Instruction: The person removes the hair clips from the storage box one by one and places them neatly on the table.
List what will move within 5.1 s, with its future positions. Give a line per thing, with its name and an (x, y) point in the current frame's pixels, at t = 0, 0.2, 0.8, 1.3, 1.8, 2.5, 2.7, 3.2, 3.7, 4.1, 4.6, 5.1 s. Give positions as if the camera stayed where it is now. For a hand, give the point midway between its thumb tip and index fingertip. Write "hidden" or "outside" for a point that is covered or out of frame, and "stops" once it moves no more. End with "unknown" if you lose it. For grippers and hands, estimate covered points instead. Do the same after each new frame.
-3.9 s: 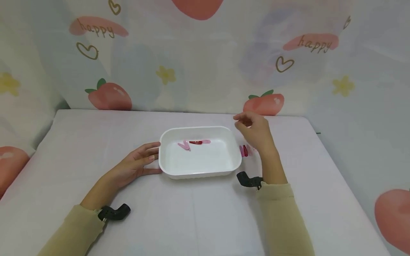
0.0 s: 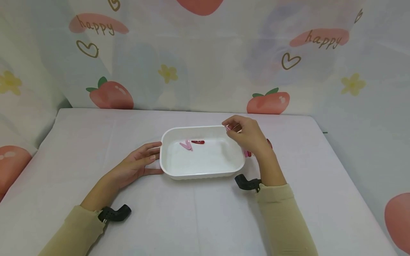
pink hair clip: (228, 128) (228, 128) (229, 127) (228, 127) (228, 126) (237, 125) (236, 125) (235, 126) (236, 126) (237, 127) stops
right hand: (233, 128) (233, 128) (234, 126) (234, 126) (233, 126) (242, 124) (242, 124) (241, 125) (242, 126) (243, 127) (242, 128) (240, 131)

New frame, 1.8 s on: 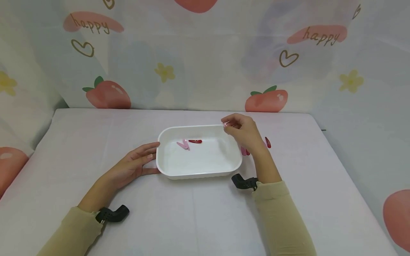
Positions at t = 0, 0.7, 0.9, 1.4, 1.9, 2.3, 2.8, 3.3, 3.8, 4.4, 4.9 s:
pink hair clip: (226, 124) (235, 124) (234, 124) (233, 124) (234, 125) (235, 126) (234, 127) (235, 129) hidden hidden hidden
right hand: (231, 124) (240, 123) (240, 123) (239, 124) (240, 124) (241, 126) (240, 127) (238, 130) (238, 133) stops

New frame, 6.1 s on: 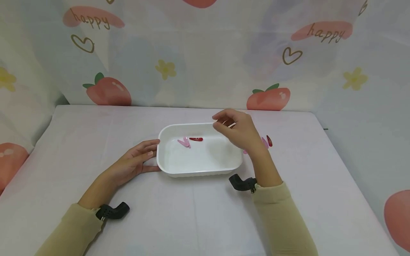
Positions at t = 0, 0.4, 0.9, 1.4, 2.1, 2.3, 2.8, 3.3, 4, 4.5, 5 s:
dark red hair clip: (196, 139) (196, 139) (196, 139) (202, 151) (211, 138) (218, 135) (245, 126) (265, 124) (273, 134) (274, 136) (274, 137)
right hand: (222, 123) (209, 146) (207, 152) (206, 153) (210, 140) (219, 130) (248, 115) (273, 119) (283, 131) (281, 133) (255, 115)

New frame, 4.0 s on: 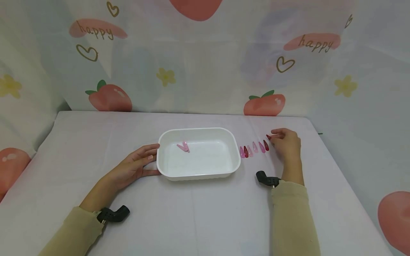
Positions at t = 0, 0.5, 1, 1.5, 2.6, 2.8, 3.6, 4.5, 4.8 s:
pink hair clip: (185, 146) (185, 146) (185, 146) (185, 146) (189, 152) (190, 153) (194, 152) (221, 127) (240, 117)
pink hair clip: (182, 148) (182, 148) (182, 148) (182, 148) (189, 155) stops
right hand: (279, 135) (277, 138) (251, 119) (201, 141) unknown

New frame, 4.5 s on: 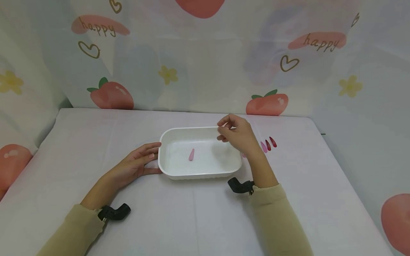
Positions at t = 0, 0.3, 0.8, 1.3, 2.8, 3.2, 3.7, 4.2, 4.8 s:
pink hair clip: (224, 127) (243, 117) (269, 123) (278, 130) hidden (277, 139) stops
right hand: (226, 127) (247, 116) (275, 119) (285, 126) (278, 124) (247, 118) (221, 127) (207, 139) (201, 152)

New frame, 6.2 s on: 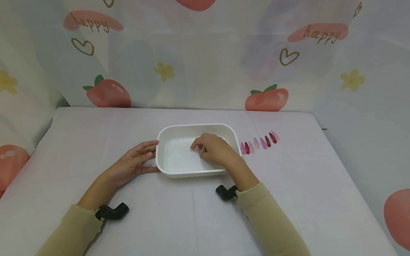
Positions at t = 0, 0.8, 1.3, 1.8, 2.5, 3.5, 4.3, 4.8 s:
pink hair clip: hidden hidden hidden hidden hidden (205, 145) (222, 121) (245, 117)
right hand: (205, 151) (205, 153) (205, 153) (206, 153) (205, 153) (208, 146) (224, 120) (249, 116)

